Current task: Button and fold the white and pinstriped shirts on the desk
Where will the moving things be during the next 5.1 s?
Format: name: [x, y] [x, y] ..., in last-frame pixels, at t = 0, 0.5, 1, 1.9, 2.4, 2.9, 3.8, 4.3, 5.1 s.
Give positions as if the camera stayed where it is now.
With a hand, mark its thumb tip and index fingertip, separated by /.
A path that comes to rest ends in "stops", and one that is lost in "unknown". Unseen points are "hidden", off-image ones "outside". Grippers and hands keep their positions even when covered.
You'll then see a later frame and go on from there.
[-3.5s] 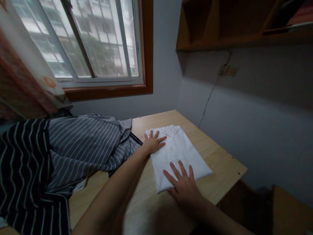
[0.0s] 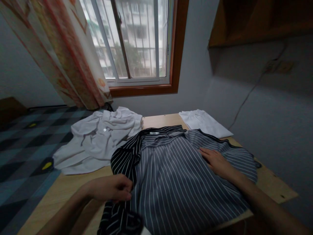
black pinstriped shirt: [176, 180] [178, 186] [176, 177] [180, 163] [179, 164] [180, 166] [169, 169] [168, 170] [177, 174]
left hand: [131, 198]/[121, 199] [145, 155]/[142, 151] [130, 136]/[127, 134] [159, 218]/[166, 186] [163, 198]/[176, 193] [174, 209]/[181, 199] [161, 202]/[165, 188] [134, 181]/[129, 178] [160, 128]/[162, 131]
right hand: [203, 161]/[196, 154] [184, 143]/[185, 134] [210, 127]/[206, 126] [239, 167]/[249, 161] [247, 170]/[258, 169] unknown

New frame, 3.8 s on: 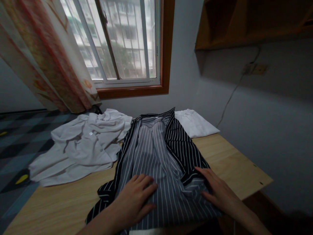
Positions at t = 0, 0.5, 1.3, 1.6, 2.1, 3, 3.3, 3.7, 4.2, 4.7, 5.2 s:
black pinstriped shirt: [159, 170] [158, 171] [163, 172] [167, 167] [162, 171] [163, 178] [162, 177] [163, 179] [160, 176] [157, 173] [158, 172]
left hand: [153, 205]/[156, 189] [123, 186]/[118, 183] [147, 130]/[151, 132] [171, 174]/[176, 172] [152, 216]/[164, 187] [144, 133]/[141, 127] [140, 123]/[140, 117] [146, 129]/[148, 126] [155, 127]/[158, 122] [149, 134]/[150, 127] [156, 130]/[155, 131]
right hand: [205, 190]/[194, 170] [201, 190]/[198, 167] outside/[185, 216] outside/[188, 214] [174, 172]/[168, 154] unknown

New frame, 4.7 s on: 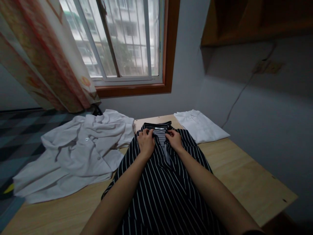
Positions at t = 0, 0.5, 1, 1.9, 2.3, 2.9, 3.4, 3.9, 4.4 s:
left hand: [152, 137]/[153, 130] [160, 134]/[159, 135] [159, 134]/[161, 134] [160, 136]/[162, 135] [160, 136]/[162, 136] [160, 136]/[163, 134] [160, 135]/[163, 134] [160, 135]/[162, 136] [160, 135]/[159, 133]

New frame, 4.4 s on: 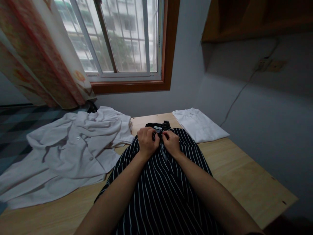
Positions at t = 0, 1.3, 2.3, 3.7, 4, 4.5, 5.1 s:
black pinstriped shirt: [161, 183] [162, 183] [165, 179] [161, 175] [161, 176] stops
left hand: [157, 134]/[157, 132] [158, 135]/[159, 134] [145, 126]/[148, 124] [144, 121]/[145, 121] [143, 119]/[144, 121] [143, 119]/[144, 119] [141, 117]/[143, 116]
right hand: [164, 134]/[161, 135] [162, 133]/[162, 135] [174, 126]/[172, 120] [170, 126]/[170, 122] [170, 126]/[169, 123] [173, 127]/[170, 120] [164, 130]/[165, 129]

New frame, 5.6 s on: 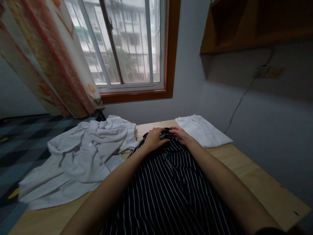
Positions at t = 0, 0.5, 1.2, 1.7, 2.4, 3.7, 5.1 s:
black pinstriped shirt: [165, 184] [167, 184] [165, 182] [164, 182] [166, 176] [172, 196] [175, 198]
left hand: [166, 138]/[165, 133] [171, 150]/[169, 150] [148, 138]/[152, 138] [153, 138]/[154, 140] [154, 129]/[155, 130] [132, 180]/[135, 169] [123, 154]/[122, 153]
right hand: [169, 133]/[170, 130] [171, 129]/[171, 132] [178, 131]/[172, 134] [176, 135]/[173, 138] [169, 129]/[168, 127] [217, 168]/[211, 163] [176, 174]/[172, 167]

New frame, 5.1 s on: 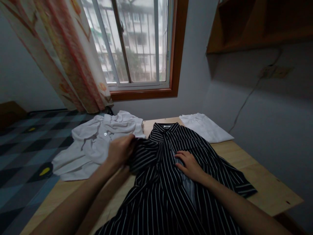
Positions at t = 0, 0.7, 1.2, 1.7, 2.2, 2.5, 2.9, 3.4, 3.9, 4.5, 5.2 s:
black pinstriped shirt: [176, 180] [169, 178] [168, 176] [171, 177] [171, 176] [169, 173] [170, 165] [169, 168] [171, 169] [171, 169] [169, 167]
left hand: [133, 141]/[131, 141] [144, 149]/[144, 140] [158, 147]/[155, 137] unknown
right hand: [177, 162]/[174, 156] [217, 151]/[216, 145] [240, 131]/[236, 126] [264, 138]/[262, 138] [180, 140]/[178, 133] [167, 137]/[167, 132] [168, 130]/[170, 125] [171, 124]/[171, 126] [177, 148]/[180, 148] [171, 135]/[170, 136] [170, 136]/[170, 132]

